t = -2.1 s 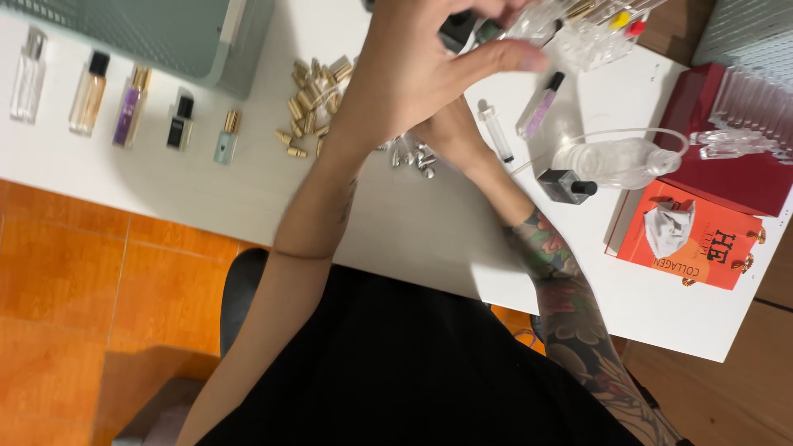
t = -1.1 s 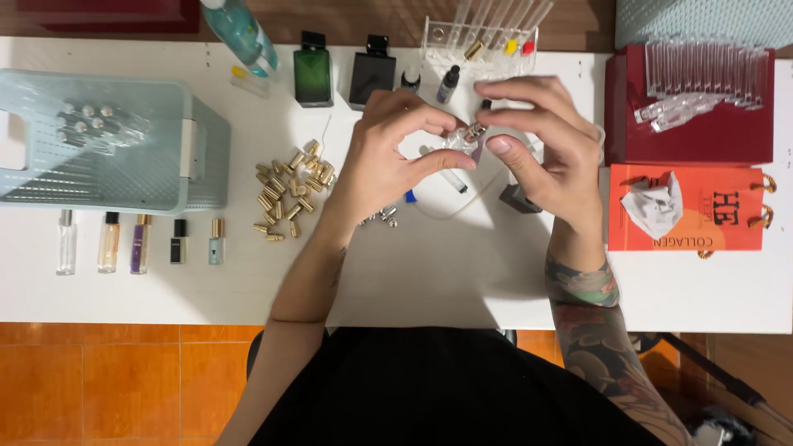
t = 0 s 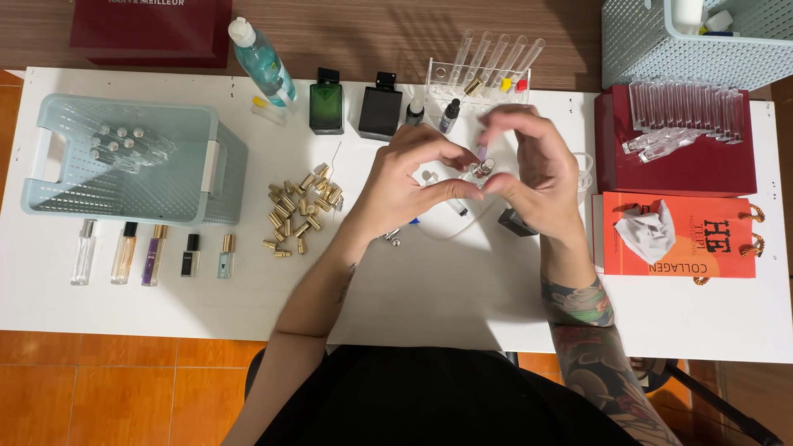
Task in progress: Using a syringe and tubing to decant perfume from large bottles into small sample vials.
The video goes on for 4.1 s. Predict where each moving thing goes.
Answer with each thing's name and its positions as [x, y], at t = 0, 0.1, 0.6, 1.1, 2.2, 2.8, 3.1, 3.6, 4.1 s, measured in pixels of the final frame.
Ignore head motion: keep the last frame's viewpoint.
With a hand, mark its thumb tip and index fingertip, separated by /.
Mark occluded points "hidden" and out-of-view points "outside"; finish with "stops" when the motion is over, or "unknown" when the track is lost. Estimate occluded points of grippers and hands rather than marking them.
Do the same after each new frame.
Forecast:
silver metal vial cap: [482, 168] [481, 165] [481, 161] [482, 151] hidden hidden hidden hidden hidden
left hand: [477, 198]/[470, 161] [476, 195]/[460, 162] [478, 193]/[467, 161] [476, 189]/[468, 155] [320, 90]/[329, 149] [377, 99]/[359, 140] [325, 63]/[330, 109] outside/[99, 16] outside
right hand: [475, 175]/[495, 123] [486, 168]/[495, 125] [482, 172]/[508, 130] [485, 161]/[462, 159] [535, 130]/[540, 119] [560, 112]/[564, 116] [550, 112]/[556, 119] [469, 141]/[479, 141] [529, 132]/[539, 133]

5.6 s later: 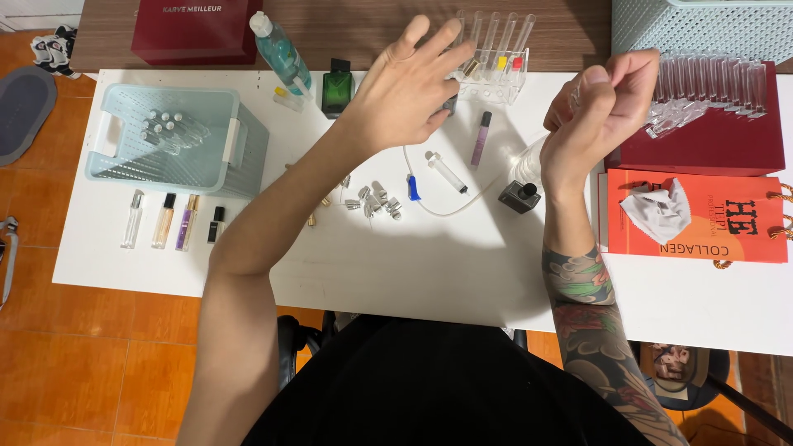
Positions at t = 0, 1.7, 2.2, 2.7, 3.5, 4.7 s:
small clear glass vial: hidden hidden hidden hidden [427, 155] [375, 172]
silver metal vial cap: hidden hidden hidden hidden [423, 147] [375, 158]
left hand: [444, 110]/[435, 93] [463, 43]/[464, 43] unknown
right hand: [601, 67]/[603, 89] [450, 163]/[476, 164] [474, 143]/[493, 147] [539, 79]/[554, 91] [448, 130]/[452, 109] [397, 190]/[395, 178]

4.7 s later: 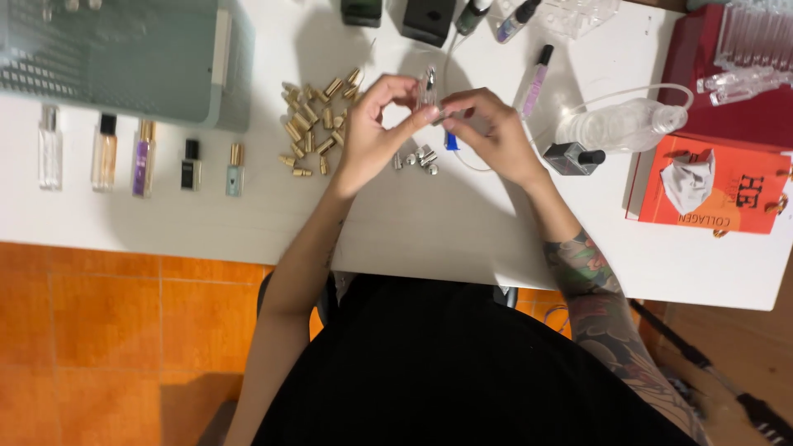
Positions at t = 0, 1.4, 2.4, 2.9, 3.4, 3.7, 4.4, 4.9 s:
small clear glass vial: [428, 102] [480, 158] [480, 148] [497, 155] [511, 136] [519, 112] [511, 138] [511, 142]
silver metal vial cap: [430, 79] [493, 140] [480, 117] [498, 124] [516, 102] [523, 75] [520, 112] [519, 121]
white wiping cloth: [688, 181] [688, 181] [688, 181] [709, 170] [609, 192] [535, 133] [488, 140] [491, 142]
left hand: [433, 114]/[422, 90] [481, 173]/[477, 144] [489, 179]/[495, 88] [501, 179]/[512, 96] [511, 163]/[528, 72] [523, 139]/[539, 45] [508, 167]/[537, 94] [505, 157]/[542, 96]
right hand: [448, 128]/[449, 112] [471, 174]/[507, 122] [610, 181]/[623, 170] [702, 188]/[712, 184] [695, 171]/[678, 168] [599, 104]/[579, 112] [512, 148]/[497, 131] [507, 142]/[498, 151]

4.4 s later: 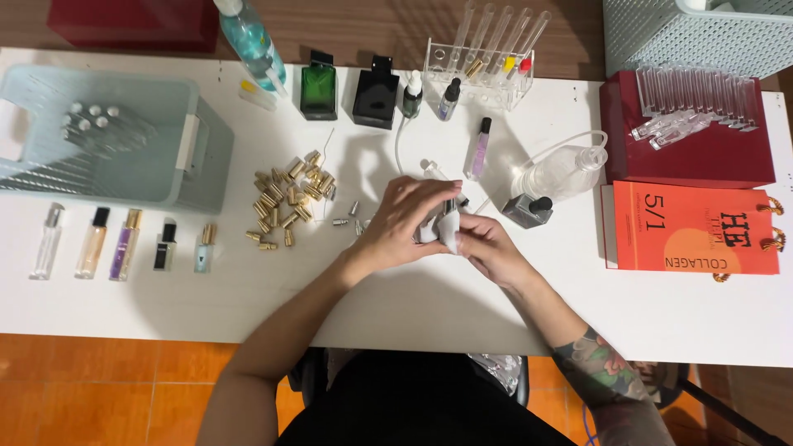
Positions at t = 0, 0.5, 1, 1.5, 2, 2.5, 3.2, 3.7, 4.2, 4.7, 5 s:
silver metal vial cap: [452, 206] [458, 213] [440, 205] [442, 207] [443, 209] [439, 206] [447, 229] [440, 211] [432, 210] [455, 204] [443, 206]
white wiping cloth: [441, 232] [453, 232] [454, 236] [451, 245] [445, 247] [441, 240] [439, 253] [444, 247] [425, 240] [444, 240] [432, 245]
left hand: [455, 252]/[453, 191] [452, 244]/[459, 192] [449, 247]/[449, 193] [448, 260]/[456, 206] [450, 256]/[447, 193] [440, 242]/[443, 187] [441, 258]/[448, 213] [444, 260]/[438, 195] [426, 254]/[429, 198] [437, 251]/[434, 193] [435, 242]/[429, 195]
right hand: [456, 236]/[441, 223] [456, 231]/[452, 240] [455, 237]/[445, 229] [450, 241]/[442, 234] [450, 237]/[439, 238] [445, 242]/[438, 240] [441, 256]/[440, 258] [449, 252]/[436, 233] [445, 239]/[437, 226] [459, 233]/[461, 233] [449, 235]/[446, 230]

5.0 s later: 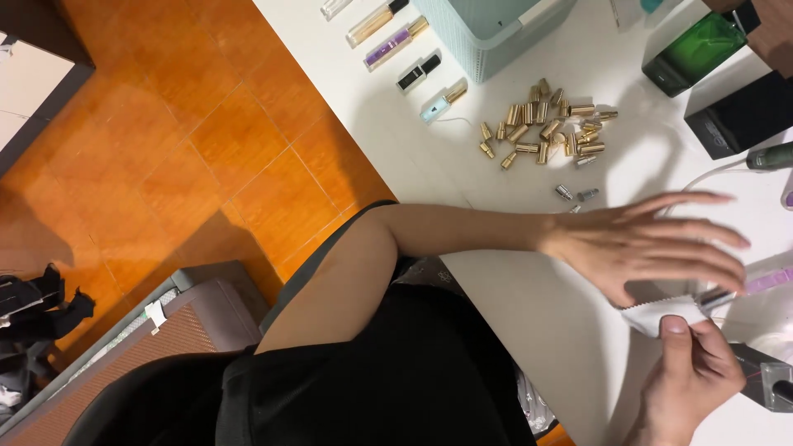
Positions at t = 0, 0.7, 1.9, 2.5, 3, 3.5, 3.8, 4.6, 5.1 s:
small clear glass vial: hidden [683, 293] hidden hidden [659, 313] [663, 322] [675, 309] [646, 317] [660, 321]
silver metal vial cap: [716, 299] [712, 277] [680, 301] [688, 294] [695, 289] [698, 304] [698, 291] [673, 303] [689, 303]
white wiping cloth: [660, 315] [633, 300] [641, 306] [630, 302] [683, 318] [661, 300] [646, 295] [620, 318] [624, 329]
left hand: [647, 305]/[743, 285] [634, 288]/[733, 270] [645, 320]/[713, 285] [634, 311]/[703, 292] [645, 331]/[715, 273] [639, 339]/[728, 293] [657, 321]/[738, 295] [619, 327]/[722, 311] [638, 325]/[738, 313]
right hand: [677, 321]/[676, 313] [666, 309]/[658, 305] [647, 320]/[650, 308] [646, 311]/[637, 301] [690, 328]/[674, 316] [667, 330]/[695, 316] [671, 330]/[684, 316] [642, 319]/[632, 301] [653, 322]/[645, 307]

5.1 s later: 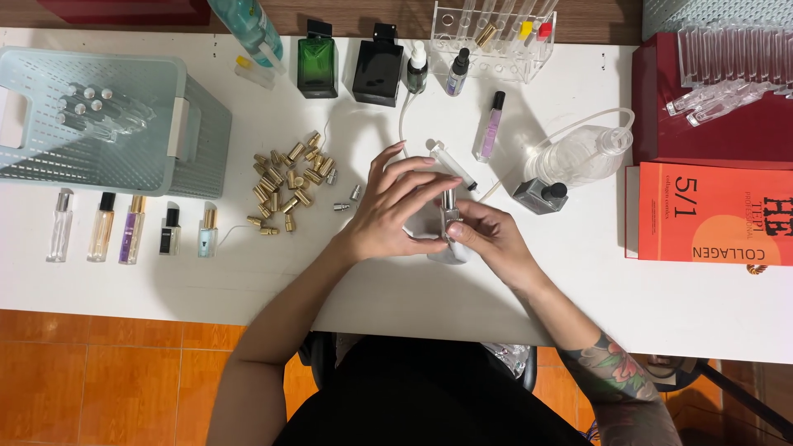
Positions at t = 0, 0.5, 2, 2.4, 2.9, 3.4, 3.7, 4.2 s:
white wiping cloth: [449, 248] [442, 245] [464, 184] [442, 227] [450, 228] [450, 224] [447, 223] [446, 229]
right hand: [451, 228]/[444, 221] [453, 223]/[455, 230] [464, 215]/[458, 198] [451, 225]/[444, 225] [452, 234]/[453, 232] [452, 236]/[451, 232] [458, 219]/[453, 230] [452, 228]/[446, 224]

